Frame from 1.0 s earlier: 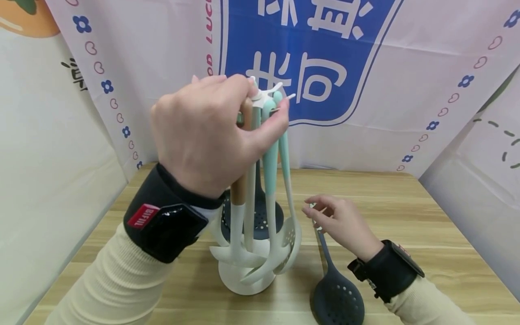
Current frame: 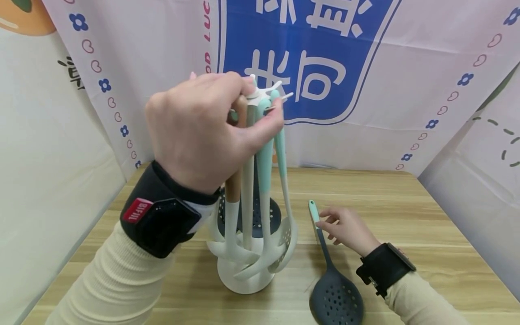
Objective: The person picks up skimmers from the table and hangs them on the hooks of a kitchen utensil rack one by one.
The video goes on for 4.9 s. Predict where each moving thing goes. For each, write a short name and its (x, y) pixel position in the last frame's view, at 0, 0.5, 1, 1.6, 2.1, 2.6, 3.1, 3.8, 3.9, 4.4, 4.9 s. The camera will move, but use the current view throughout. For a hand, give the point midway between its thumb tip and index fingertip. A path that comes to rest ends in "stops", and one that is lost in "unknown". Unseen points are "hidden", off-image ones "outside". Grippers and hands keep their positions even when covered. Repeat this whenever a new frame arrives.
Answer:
dark skimmer with mint handle: (329, 265) (329, 265) (329, 263) (328, 263) (328, 262) (328, 263) (331, 260) (335, 244) (335, 241) (330, 228) (326, 215)
left hand: (250, 112) (249, 107) (249, 102) (246, 105) (248, 103) (253, 101) (253, 101) (246, 102) stops
right hand: (310, 222) (312, 229) (311, 239) (312, 247) (312, 245) (312, 245) (313, 244) (315, 220) (315, 218) (312, 208) (310, 200)

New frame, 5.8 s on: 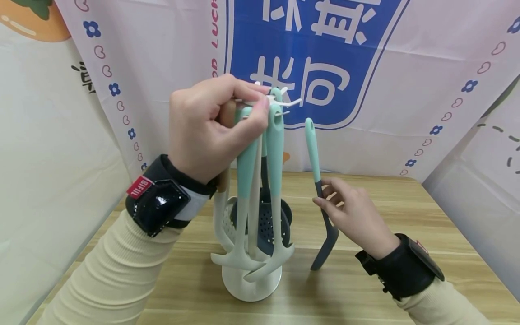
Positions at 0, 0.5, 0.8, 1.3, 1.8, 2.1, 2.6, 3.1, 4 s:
dark skimmer with mint handle: (322, 201) (315, 198) (313, 196) (312, 192) (308, 189) (307, 189) (300, 189) (292, 189) (288, 188)
right hand: (308, 194) (302, 194) (301, 194) (298, 191) (294, 188) (293, 189) (287, 190) (280, 195) (278, 199)

